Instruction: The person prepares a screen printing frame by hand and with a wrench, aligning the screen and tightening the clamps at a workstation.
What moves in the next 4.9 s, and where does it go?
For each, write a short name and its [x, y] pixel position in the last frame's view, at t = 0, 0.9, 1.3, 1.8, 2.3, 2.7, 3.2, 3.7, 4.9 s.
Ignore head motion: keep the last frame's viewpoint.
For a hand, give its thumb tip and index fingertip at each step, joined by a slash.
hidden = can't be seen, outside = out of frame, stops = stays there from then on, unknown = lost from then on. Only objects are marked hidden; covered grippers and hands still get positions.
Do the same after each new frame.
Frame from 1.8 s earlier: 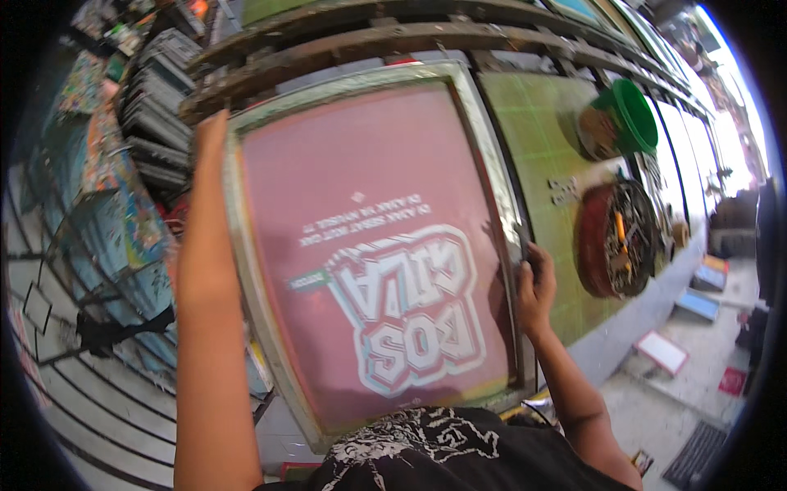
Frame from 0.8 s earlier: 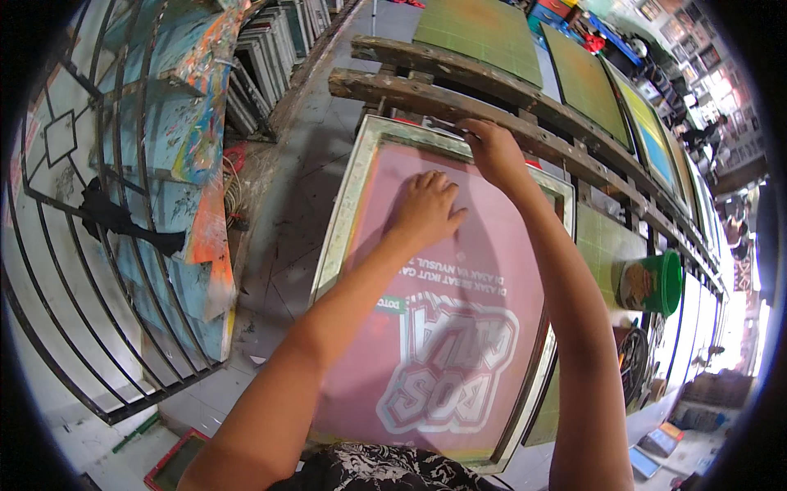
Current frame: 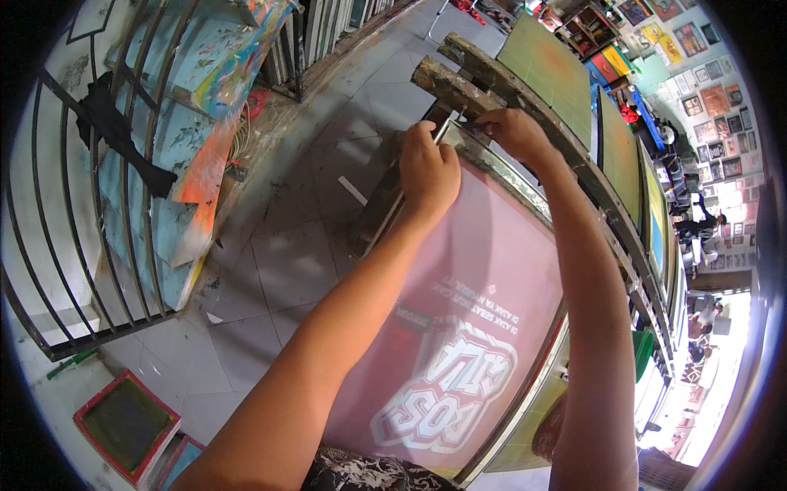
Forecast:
small metal wrench: [473, 125] [482, 135] [481, 132] [464, 113] [488, 129] [483, 131] [473, 129] [473, 123] [470, 123]
left hand: [439, 143]/[431, 128] [459, 156]/[446, 141] stops
right hand: [493, 130]/[480, 122] [497, 145]/[491, 135] [495, 143]/[489, 131] [476, 114]/[473, 109] [506, 142]/[501, 133] [493, 145]/[489, 132] [487, 141]/[482, 134] [486, 129]/[483, 126] [481, 132]/[488, 128]

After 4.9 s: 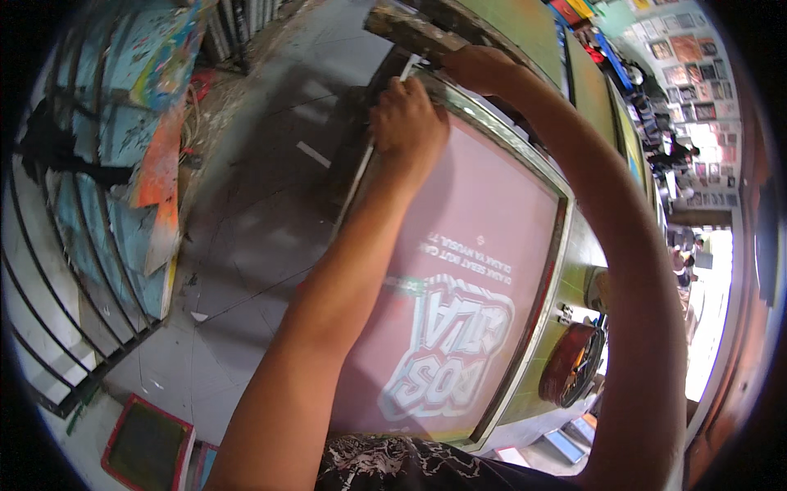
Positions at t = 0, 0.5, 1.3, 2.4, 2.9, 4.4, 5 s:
small metal wrench: [433, 66] [588, 178] [580, 187] [579, 179] [581, 178] [577, 172] [587, 194]
right hand: [446, 75]/[454, 70] [585, 185]/[582, 189] [588, 189]/[589, 189] [568, 181]/[575, 190] [569, 183]/[577, 190] [577, 181]/[574, 180] [592, 198]/[589, 195]

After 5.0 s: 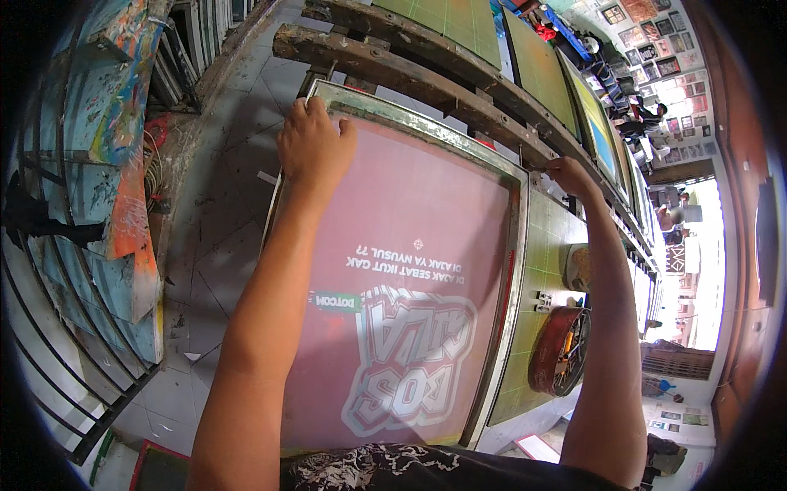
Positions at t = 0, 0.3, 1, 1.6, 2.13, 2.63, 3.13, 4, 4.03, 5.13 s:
small metal wrench: [542, 169] [536, 171] [534, 165] [536, 155] [535, 167] [534, 168] [547, 164] [532, 167] stops
right hand: [549, 172]/[545, 170] [541, 176]/[537, 170] [541, 170]/[536, 168] [538, 161]/[543, 158] [536, 169]/[538, 176] [529, 166]/[533, 177] [542, 163]/[549, 168] [530, 167]/[533, 178] [530, 166]/[532, 177] [524, 163]/[526, 175]

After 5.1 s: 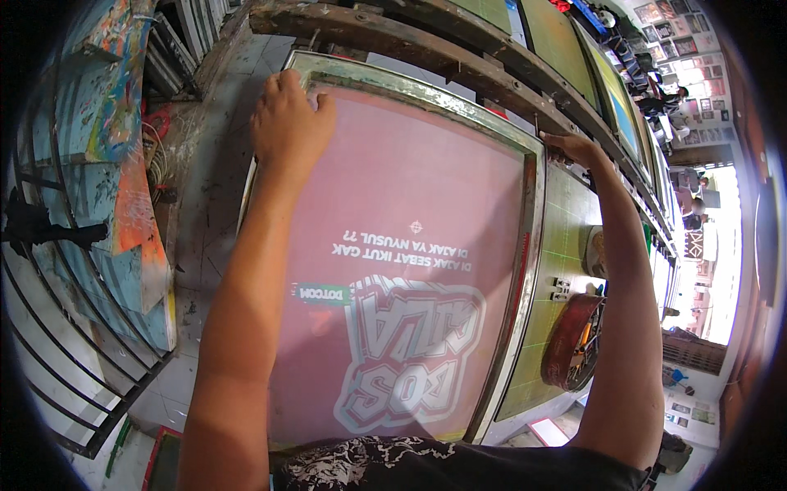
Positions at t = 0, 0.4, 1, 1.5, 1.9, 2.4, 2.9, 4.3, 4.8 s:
small metal wrench: [548, 139] [543, 136] [550, 139] [553, 139] [548, 135] [548, 137] [557, 141] [335, 42] [326, 42]
left hand: [320, 95]/[293, 79] [320, 94]/[291, 79] [325, 93]/[295, 77] [324, 86]/[291, 65] [321, 91]/[284, 70] [329, 90]/[287, 66] [317, 92]/[284, 74] [336, 93]/[304, 79] [336, 93]/[303, 77]
right hand: [541, 136]/[544, 149] [537, 132]/[551, 157] [542, 133]/[556, 157] [543, 135]/[553, 155] [541, 132]/[553, 154] [542, 130]/[560, 157] [539, 130]/[546, 146] [343, 44]/[346, 39] [339, 49]/[347, 42]

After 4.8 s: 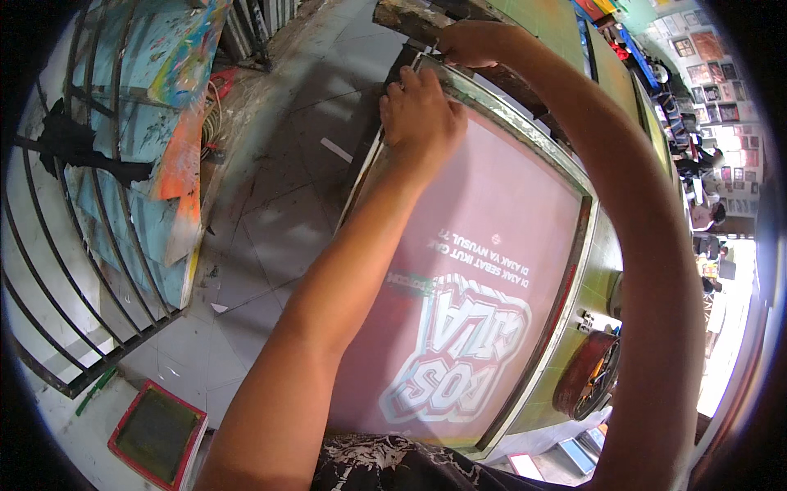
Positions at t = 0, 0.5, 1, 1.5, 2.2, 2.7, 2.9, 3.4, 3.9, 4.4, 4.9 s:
metal screen printing frame with pink mesh: [467, 273] [453, 270] [448, 291] [451, 307] [455, 283] [439, 283] [431, 280] [435, 279] [436, 283] [446, 276] [450, 280]
small metal wrench: [437, 54] [594, 198] [553, 367] [551, 380] stops
left hand: [449, 105]/[421, 82] [436, 94]/[409, 73] [266, 334]/[260, 303] [282, 400]/[267, 371] [352, 396]/[346, 370] [480, 286]/[498, 235] [479, 293]/[497, 239] [471, 320]/[497, 274] [413, 426]/[438, 395] [434, 387]/[454, 350] [391, 430]/[410, 405]
right hand: [447, 64]/[454, 60] [594, 219]/[595, 201] [544, 375]/[557, 363] [496, 418]/[501, 405] [490, 418]/[488, 408] [484, 429]/[486, 418] [482, 431]/[484, 420] [484, 429]/[486, 418] [485, 427]/[487, 416] [489, 422]/[488, 411] [495, 423]/[488, 412]

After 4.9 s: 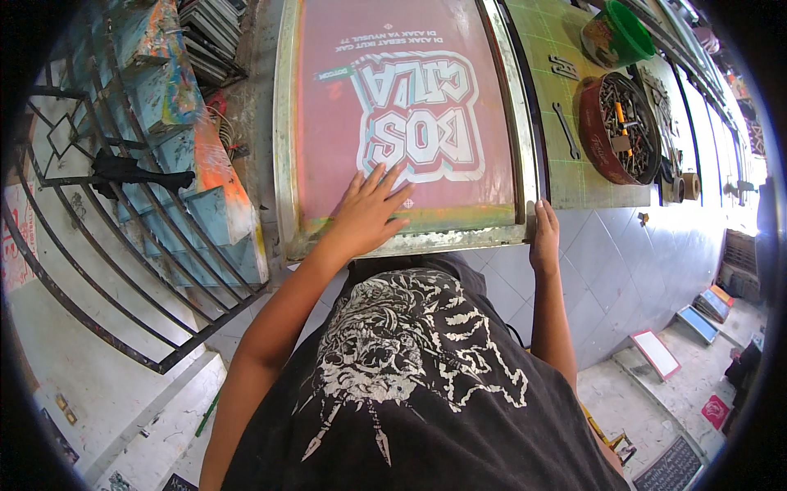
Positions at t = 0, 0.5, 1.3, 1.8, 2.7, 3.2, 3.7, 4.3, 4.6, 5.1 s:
metal screen printing frame with pink mesh: [398, 81] [399, 82] [397, 85] [398, 97] [401, 90] [399, 87] stops
left hand: [405, 221]/[409, 184] [386, 262]/[377, 220] [403, 205]/[402, 157] [415, 127]/[410, 87] [278, 204]/[265, 189] [294, 212]/[291, 209] [295, 211]/[288, 207] [297, 212]/[293, 210] [298, 212]/[289, 208] [409, 63]/[399, 30]
right hand: [538, 204]/[529, 200] [538, 213]/[524, 209] [552, 212]/[535, 207] [541, 216]/[527, 212] [537, 208]/[526, 204] [533, 197]/[523, 200] [530, 200]/[522, 202] [532, 196]/[527, 209] [530, 198]/[526, 210] [528, 204]/[521, 213]

